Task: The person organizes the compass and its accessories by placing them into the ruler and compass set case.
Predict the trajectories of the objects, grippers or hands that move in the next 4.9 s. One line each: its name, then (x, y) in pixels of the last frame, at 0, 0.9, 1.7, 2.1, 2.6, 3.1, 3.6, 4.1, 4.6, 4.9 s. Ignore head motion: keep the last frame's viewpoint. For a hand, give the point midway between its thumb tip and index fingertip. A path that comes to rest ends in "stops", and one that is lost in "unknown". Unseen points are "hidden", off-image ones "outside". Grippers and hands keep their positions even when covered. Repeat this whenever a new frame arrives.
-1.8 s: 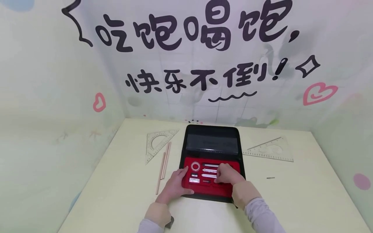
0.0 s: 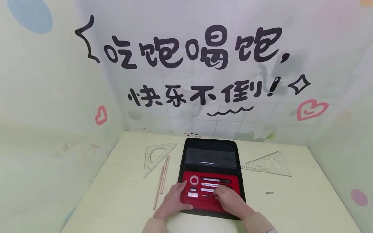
small silver compass needle tip: (269, 193) (269, 193) (269, 193) (269, 193) (269, 192) (268, 192) (267, 191) (254, 187) (241, 189) (232, 193)
right hand: (209, 196) (209, 197) (210, 197) (217, 192) (264, 191) (264, 193) (263, 192) (250, 187) (236, 189) (229, 192)

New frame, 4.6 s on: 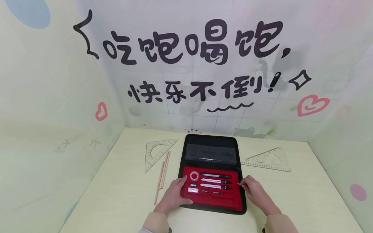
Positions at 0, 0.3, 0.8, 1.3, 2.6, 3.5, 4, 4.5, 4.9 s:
small silver compass needle tip: (240, 184) (232, 188) (227, 192) stops
plain wooden pencil: (159, 183) (159, 183) (159, 183) (159, 183) (159, 183) (161, 175) (161, 177) (160, 176) (178, 177)
left hand: (185, 187) (185, 187) (184, 188) (185, 187) (184, 188) (157, 182) (155, 187) (151, 183) (165, 183)
right hand: (236, 185) (229, 188) (223, 193) (222, 193) (221, 198) (226, 199) unknown

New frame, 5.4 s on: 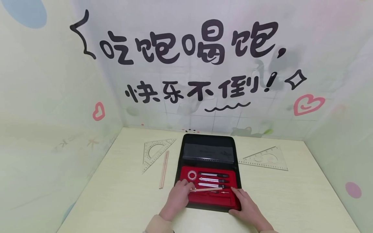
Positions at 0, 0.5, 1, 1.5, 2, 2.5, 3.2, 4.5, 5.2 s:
plain wooden pencil: (203, 190) (209, 194) (209, 193) (209, 192) (209, 192) (208, 192) (211, 189) stops
plain wooden pencil: (165, 170) (165, 170) (165, 170) (165, 170) (165, 170) (165, 170) (165, 165) (170, 168) (193, 181)
left hand: (186, 192) (194, 195) (196, 196) (196, 195) (195, 196) (195, 195) (157, 172) (162, 174) (176, 185)

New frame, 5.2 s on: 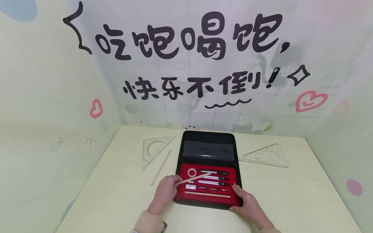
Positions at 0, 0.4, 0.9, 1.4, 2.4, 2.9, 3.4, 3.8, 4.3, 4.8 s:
plain wooden pencil: (193, 179) (201, 185) (209, 193) (210, 195) (210, 195) (210, 196) (219, 197) (219, 197) (209, 197) (209, 197)
left hand: (175, 183) (184, 187) (193, 193) (195, 194) (194, 196) (199, 196) (209, 200) (208, 201) (195, 182) (152, 168)

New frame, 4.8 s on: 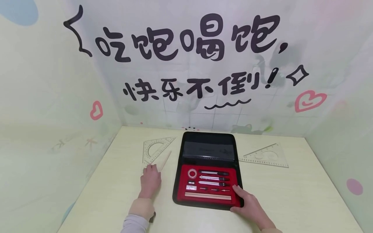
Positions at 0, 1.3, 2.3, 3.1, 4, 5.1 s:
plain wooden pencil: (163, 165) (183, 168) (210, 198) stops
left hand: (153, 169) (168, 173) (194, 198) (196, 200) (195, 197) (192, 148)

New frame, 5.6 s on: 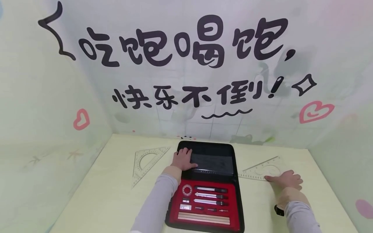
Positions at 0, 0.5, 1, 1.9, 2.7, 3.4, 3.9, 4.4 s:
long clear plastic set square: (266, 170) (269, 170) (254, 164) (219, 149) (222, 152) (220, 157) (219, 162) (219, 165)
left hand: (188, 157) (185, 152) (184, 158) (183, 163) (182, 160) stops
right hand: (271, 176) (281, 171) unknown

